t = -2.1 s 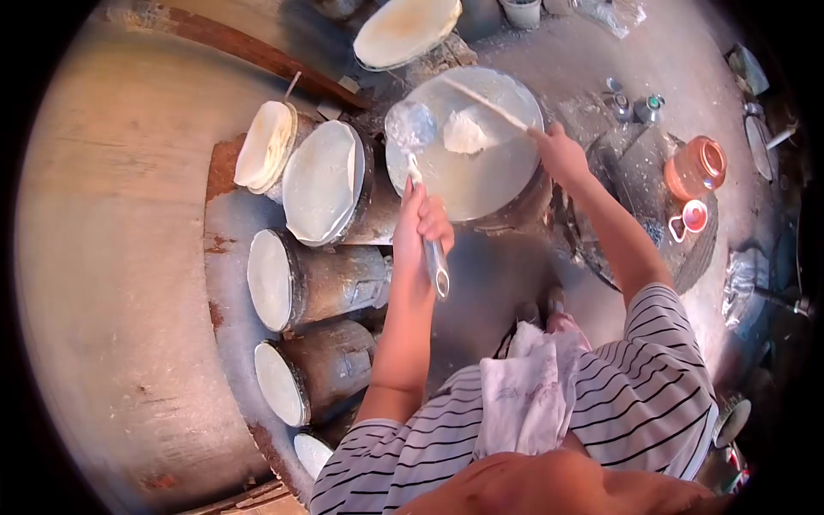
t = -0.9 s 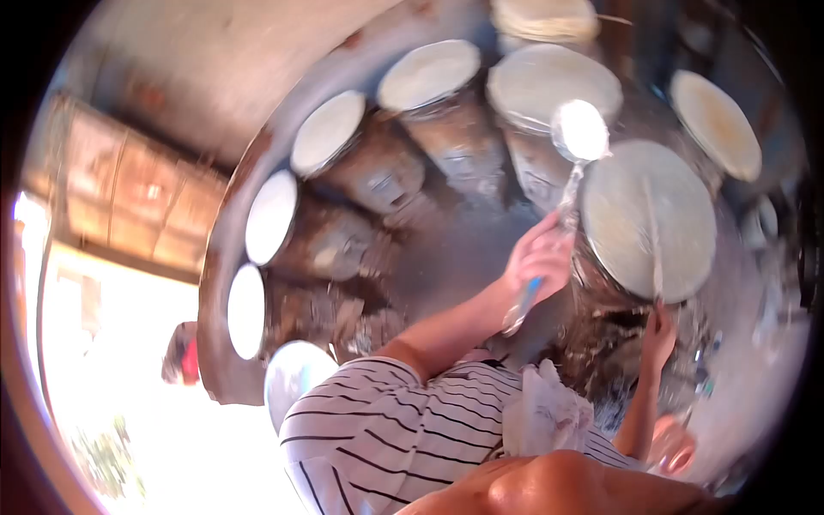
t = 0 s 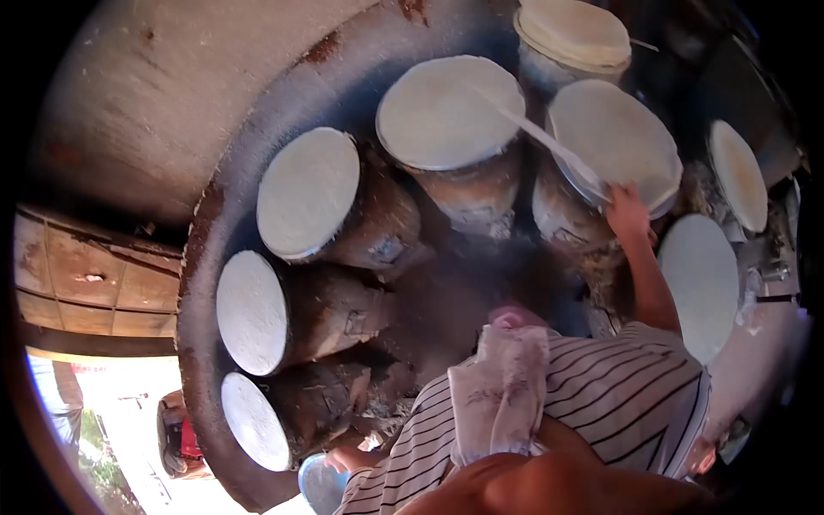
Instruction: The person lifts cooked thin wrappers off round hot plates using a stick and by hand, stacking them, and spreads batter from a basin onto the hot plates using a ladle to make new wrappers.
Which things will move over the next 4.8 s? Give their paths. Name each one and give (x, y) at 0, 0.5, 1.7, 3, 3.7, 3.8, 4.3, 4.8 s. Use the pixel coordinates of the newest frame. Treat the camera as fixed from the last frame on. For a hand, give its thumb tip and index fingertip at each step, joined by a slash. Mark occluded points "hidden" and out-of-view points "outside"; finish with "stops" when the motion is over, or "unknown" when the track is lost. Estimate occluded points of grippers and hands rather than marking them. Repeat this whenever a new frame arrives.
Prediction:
long flat spreading stick: (547, 142) (566, 120) (492, 40) (548, 43) (563, 55) (591, 51) (758, 134) (783, 210)
thin round wrapper: (614, 142) (613, 137) (451, 107) (461, 84) (467, 99) (461, 99) (666, 112) (748, 172)
left hand: (328, 443)/(332, 454) (521, 141)/(517, 110) (405, 130)/(415, 114) (419, 54)/(414, 56) (402, 135)/(401, 122) (387, 131)/(387, 120) (676, 42)/(680, 30) (727, 155)/(731, 154)
right hand: (613, 207)/(613, 187) (638, 168)/(640, 161) (515, 92)/(521, 91) (549, 87)/(561, 92) (549, 121)/(552, 109) (552, 125)/(564, 117) (734, 152)/(743, 165) (766, 217)/(765, 218)

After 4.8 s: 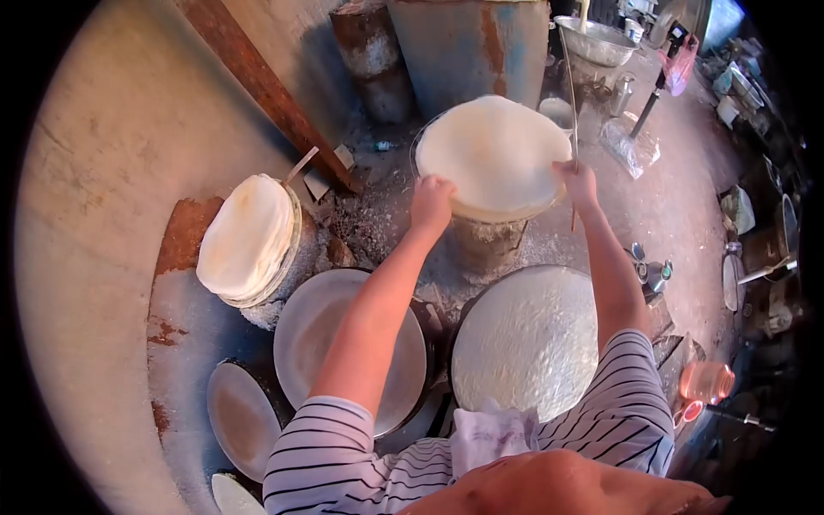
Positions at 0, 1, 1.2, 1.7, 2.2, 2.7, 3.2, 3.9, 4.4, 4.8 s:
metal ladle: hidden outside outside outside outside hidden hidden hidden (375, 462) (303, 392)
long flat spreading stick: (573, 122) outside outside outside outside hidden hidden outside (434, 395) (410, 387)
left hand: (447, 193)/(449, 184) outside outside outside outside unknown
right hand: (560, 167)/(560, 168) outside outside outside outside unknown

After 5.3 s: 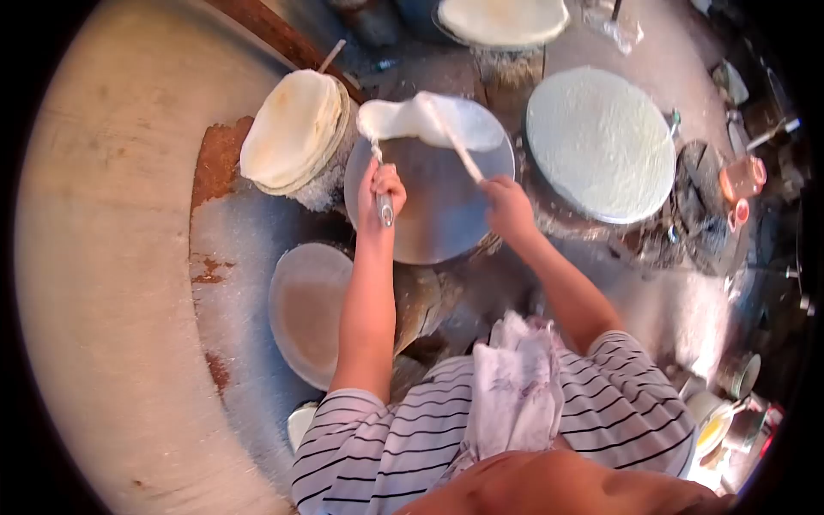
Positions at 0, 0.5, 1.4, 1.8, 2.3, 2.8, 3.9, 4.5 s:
metal ladle: (377, 154) (361, 200) (379, 210) (426, 224) (404, 244) (409, 301) (351, 421) (351, 404)
long flat spreading stick: (455, 142) (465, 151) (398, 170) (398, 157) (407, 182) (436, 179) (445, 303) (485, 260)
left hand: (373, 158)/(373, 175) (363, 209)/(366, 227) (419, 262)/(405, 217) (439, 248)/(450, 241) (418, 261)/(443, 284) (419, 316)/(437, 335) (364, 433)/(383, 454) (369, 422)/(387, 447)
right hand: (499, 204)/(488, 187) (513, 206)/(501, 189) (448, 165)/(431, 168) (456, 149)/(443, 152) (449, 156)/(435, 161) (484, 131)/(467, 137) (457, 324)/(452, 304) (516, 298)/(511, 280)

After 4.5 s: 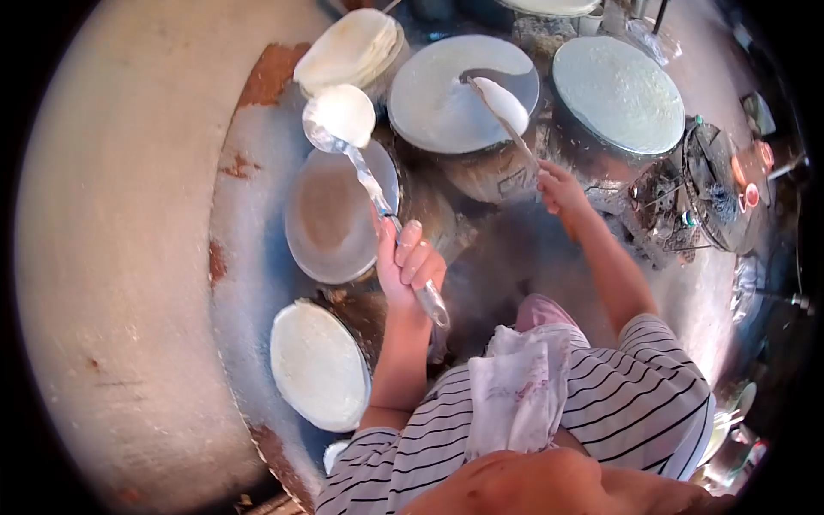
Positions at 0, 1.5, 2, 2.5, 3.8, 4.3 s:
metal ladle: (371, 187) (442, 66) (415, 83) (325, 155) (296, 218) (291, 250)
long flat spreading stick: (512, 135) (548, 85) (486, 77) hidden (339, 162) (310, 186)
left hand: (382, 222)/(394, 254) (440, 67)/(438, 80) (402, 96)/(404, 101) (320, 158)/(323, 175) (309, 224)/(297, 220) (310, 258)/(296, 257)
right hand: (539, 174)/(535, 162) (558, 123)/(553, 112) (527, 114)/(521, 106) (531, 124)/(526, 111) (387, 188)/(374, 183) (355, 190)/(344, 191)

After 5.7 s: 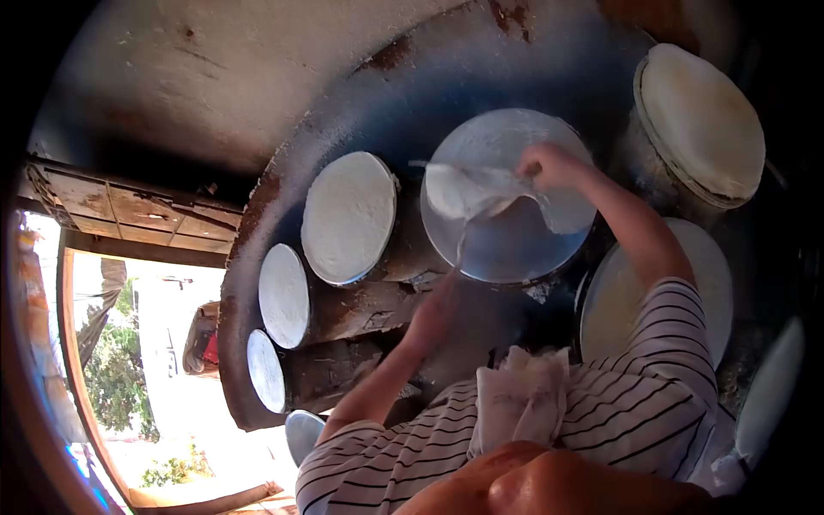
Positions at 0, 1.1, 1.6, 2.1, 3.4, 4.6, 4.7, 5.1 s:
metal ladle: (462, 245) (350, 297) (281, 327) (302, 314) (466, 254) outside outside outside
long flat spreading stick: (474, 170) (541, 272) (449, 305) (501, 304) (559, 302) (627, 514) outside (659, 499)
left hand: (453, 296)/(446, 265) (350, 302)/(347, 308) (287, 330)/(288, 320) (313, 332)/(314, 307) (468, 258)/(458, 269) outside outside outside
right hand: (538, 182)/(523, 171) (589, 320)/(583, 308) (443, 324)/(453, 312) (493, 349)/(503, 334) (546, 354)/(551, 340) outside outside outside

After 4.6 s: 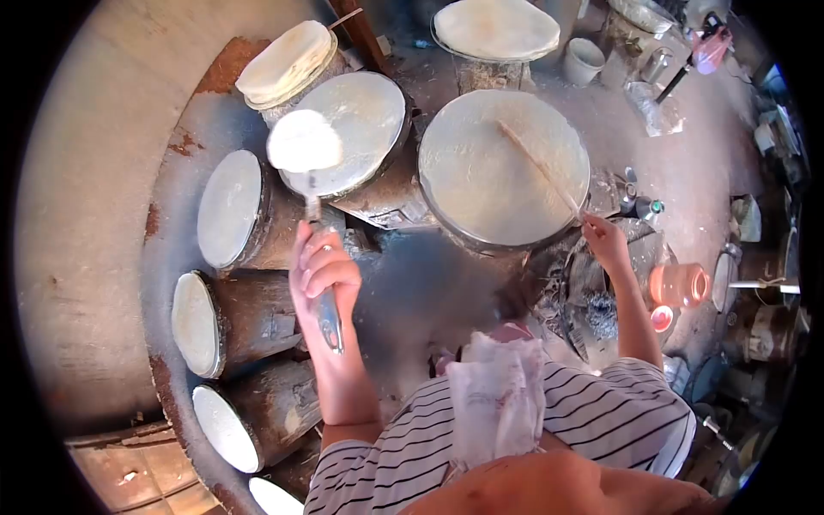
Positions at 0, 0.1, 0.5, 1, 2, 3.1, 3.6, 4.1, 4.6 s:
metal ladle: (313, 206) (363, 183) (418, 154) outside (329, 504) (329, 504) (329, 504) hidden hidden
long flat spreading stick: (543, 171) (542, 164) (514, 127) (481, 160) (201, 384) (165, 260) (175, 398) (183, 421) (182, 443)
thin round wrapper: (196, 323) (196, 323) (196, 323) (196, 323) (196, 323) (178, 306) (225, 428) (244, 422) (241, 423)
left hand: (302, 221)/(301, 255) (345, 199)/(341, 228) (400, 175)/(403, 203) outside (281, 499)/(282, 496) (140, 345)/(136, 341) (235, 465)/(225, 457) (212, 453)/(207, 451) (216, 445)/(214, 444)
right hand: (586, 226)/(585, 214) (587, 218)/(586, 205) (559, 166)/(553, 159) (528, 204)/(526, 191) (210, 356)/(204, 352) (186, 283)/(192, 290) (198, 389)/(197, 382) (193, 402)/(190, 395) (186, 414)/(184, 411)

